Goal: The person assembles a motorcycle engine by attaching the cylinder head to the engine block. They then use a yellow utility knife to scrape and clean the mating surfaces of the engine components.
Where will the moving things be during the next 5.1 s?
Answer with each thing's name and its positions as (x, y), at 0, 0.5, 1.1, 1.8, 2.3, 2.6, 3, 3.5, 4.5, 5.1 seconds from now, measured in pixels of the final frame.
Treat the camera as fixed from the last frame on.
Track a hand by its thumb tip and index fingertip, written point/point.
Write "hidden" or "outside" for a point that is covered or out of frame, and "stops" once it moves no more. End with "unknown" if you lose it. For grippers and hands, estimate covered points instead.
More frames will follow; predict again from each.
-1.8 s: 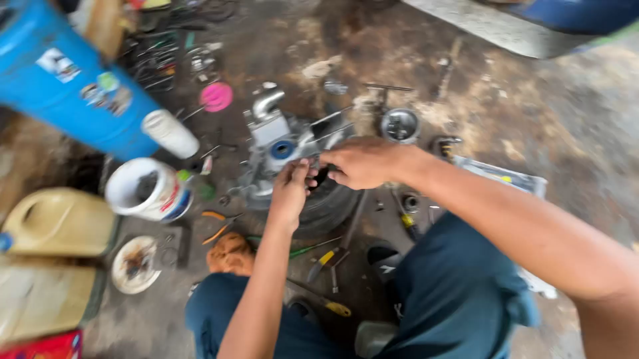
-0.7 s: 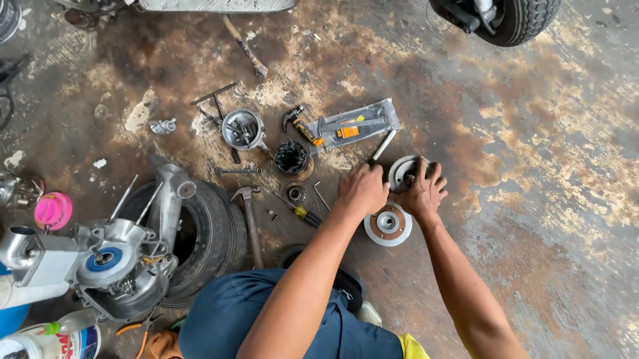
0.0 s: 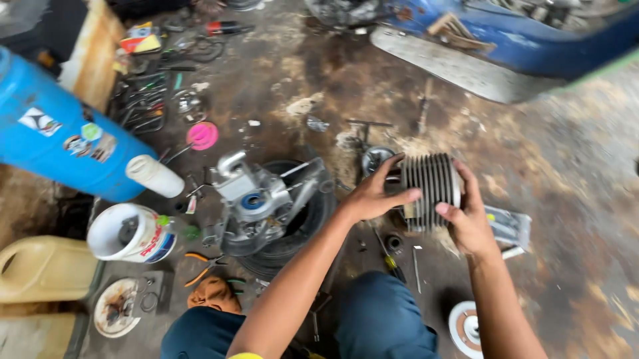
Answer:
finned metal engine cylinder: (429, 191) (364, 186) (359, 169) (350, 174) (340, 177) (333, 174) (327, 173) (327, 176) (284, 192) (275, 191)
silver engine crankcase with blue seal: (256, 206) (256, 206) (256, 206) (256, 206) (242, 216) (246, 218) (248, 216) (248, 217) (241, 214) (238, 212)
left hand: (423, 192)/(406, 156) (363, 189)/(340, 173) (210, 169)/(189, 157) (296, 199)/(307, 204) (285, 176)/(305, 194) (289, 177)/(306, 195) (293, 174)/(308, 193) (293, 175)/(307, 192) (190, 198)/(212, 200) (188, 194)/(209, 202)
right hand: (440, 205)/(459, 162) (386, 173)/(385, 171) (393, 154)/(381, 153) (377, 160)/(377, 166) (365, 161)/(360, 171) (356, 158)/(350, 163) (344, 159)/(347, 152) (344, 163)/(347, 155) (286, 178)/(291, 154) (275, 173)/(274, 153)

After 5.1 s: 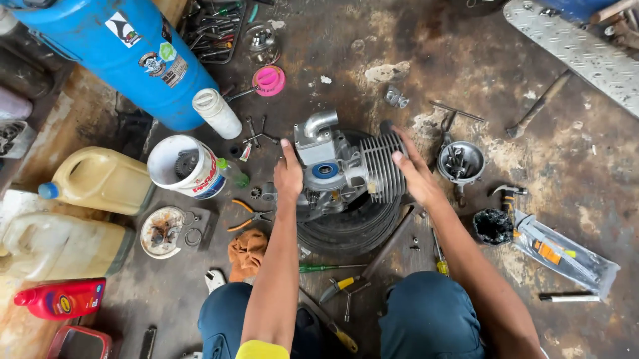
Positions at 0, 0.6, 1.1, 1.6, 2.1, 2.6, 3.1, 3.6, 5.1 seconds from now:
finned metal engine cylinder: (381, 168) (381, 170) (404, 185) (402, 186) (388, 170) (392, 173) (392, 173) (401, 174) (357, 143)
silver engine crankcase with blue seal: (323, 174) (324, 175) (341, 183) (337, 184) (328, 175) (331, 180) (335, 181) (339, 181) (315, 188)
left hand: (283, 142)/(292, 153) (284, 146)/(286, 147) (304, 168)/(300, 165) (296, 175)/(303, 182) (276, 164)/(290, 169) (324, 170)/(284, 142) (340, 170)/(302, 143) (345, 171)/(318, 148) (316, 181)/(278, 139)
right hand: (391, 148)/(389, 124) (405, 148)/(420, 125) (414, 162)/(427, 147) (424, 176)/(431, 148) (391, 165)/(410, 128) (399, 162)/(415, 131) (455, 140)/(442, 128) (351, 234)/(367, 208) (334, 209)/(330, 197)

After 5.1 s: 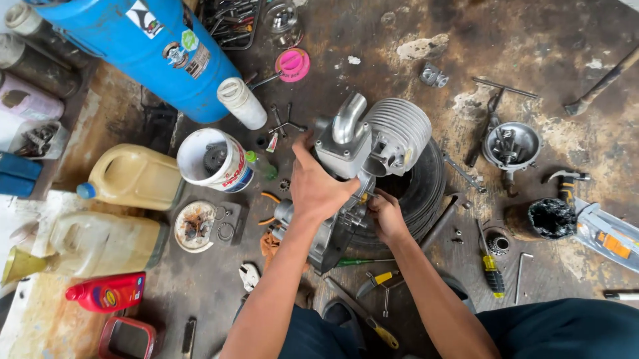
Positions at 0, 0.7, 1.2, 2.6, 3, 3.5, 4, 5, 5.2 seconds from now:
finned metal engine cylinder: (396, 135) (462, 107) (470, 134) (441, 141) (421, 132) (441, 133) (444, 132) (431, 118) (410, 108)
silver engine crankcase with blue seal: (349, 184) (386, 153) (398, 157) (378, 176) (366, 166) (375, 166) (376, 161) (374, 158) (368, 160)
left hand: (352, 180)/(310, 136) (387, 140)/(353, 91) (402, 147)/(384, 104) (378, 144)/(343, 133) (362, 136)/(339, 134) (377, 137)/(350, 128) (380, 131)/(354, 118) (371, 122)/(345, 120) (356, 135)/(328, 139)
right hand: (369, 204)/(364, 190) (416, 179)/(417, 160) (421, 183)/(430, 172) (417, 204)/(408, 208) (404, 198)/(410, 197) (414, 197)/(413, 194) (409, 196)/(412, 187) (416, 184)/(423, 180) (412, 178)/(418, 172)

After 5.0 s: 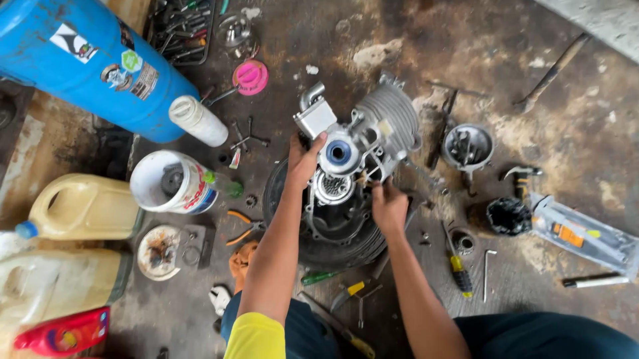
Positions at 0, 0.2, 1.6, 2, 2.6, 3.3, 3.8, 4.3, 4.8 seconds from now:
finned metal engine cylinder: (387, 120) (366, 111) (330, 105) (325, 103) (347, 101) (367, 132) (360, 130) stops
silver engine crankcase with blue seal: (337, 162) (331, 164) (311, 163) (308, 162) (316, 160) (315, 185) (311, 183) (311, 184) (304, 187)
left hand: (329, 127)/(305, 126) (315, 141)/(290, 146) (288, 147)/(270, 158) (284, 144)/(269, 159) (307, 151)/(282, 147) (316, 173)/(273, 145) (311, 173)/(268, 146) (303, 171)/(261, 147) (284, 209)/(303, 209)
right hand: (380, 184)/(388, 179) (376, 178)/(382, 172) (357, 157)/(367, 151) (353, 158)/(368, 154) (362, 167)/(363, 175) (351, 192)/(342, 198) (349, 187)/(354, 181) (355, 183)/(359, 174) (400, 180)/(381, 178)

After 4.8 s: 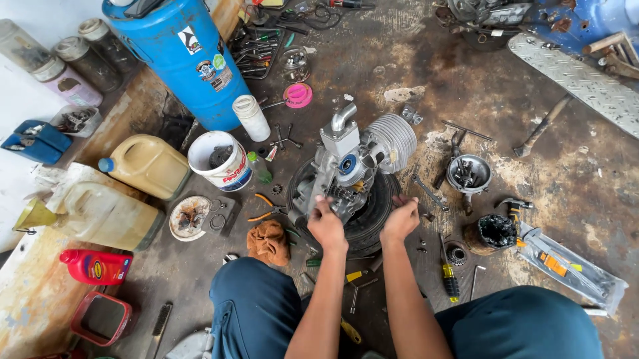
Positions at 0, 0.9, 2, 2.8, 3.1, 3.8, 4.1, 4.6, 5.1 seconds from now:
left hand: (320, 195)/(334, 200) (282, 112)/(290, 117) (351, 235)/(343, 237) (363, 237)/(351, 241) (364, 239)/(355, 241) (366, 239)/(357, 238) stops
right hand: (415, 195)/(399, 193) (438, 135)/(429, 123) (346, 247)/(348, 241) (349, 249)/(354, 241) (351, 250)/(355, 240) (353, 250)/(356, 238) (353, 250)/(358, 237) (353, 252)/(358, 241) (353, 242)/(358, 236)

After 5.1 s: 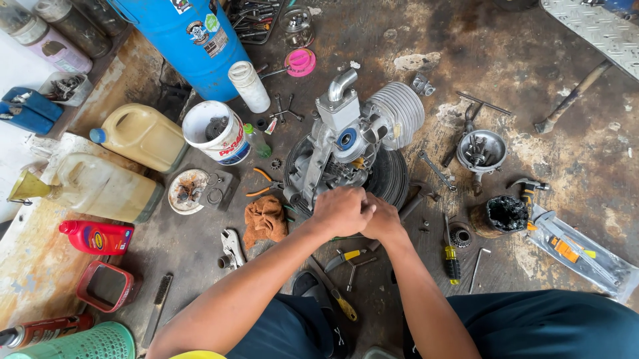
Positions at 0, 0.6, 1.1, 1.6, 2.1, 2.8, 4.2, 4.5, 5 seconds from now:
left hand: (369, 208)/(362, 210) (325, 178)/(326, 171) (320, 168)/(321, 160) (322, 170)/(321, 164) (322, 170)/(322, 164) (320, 168)/(322, 163) (321, 170)/(322, 164) (317, 171)/(319, 165) (317, 172)/(317, 167)
right hand: (355, 213)/(361, 207) (352, 199)/(352, 196) stops

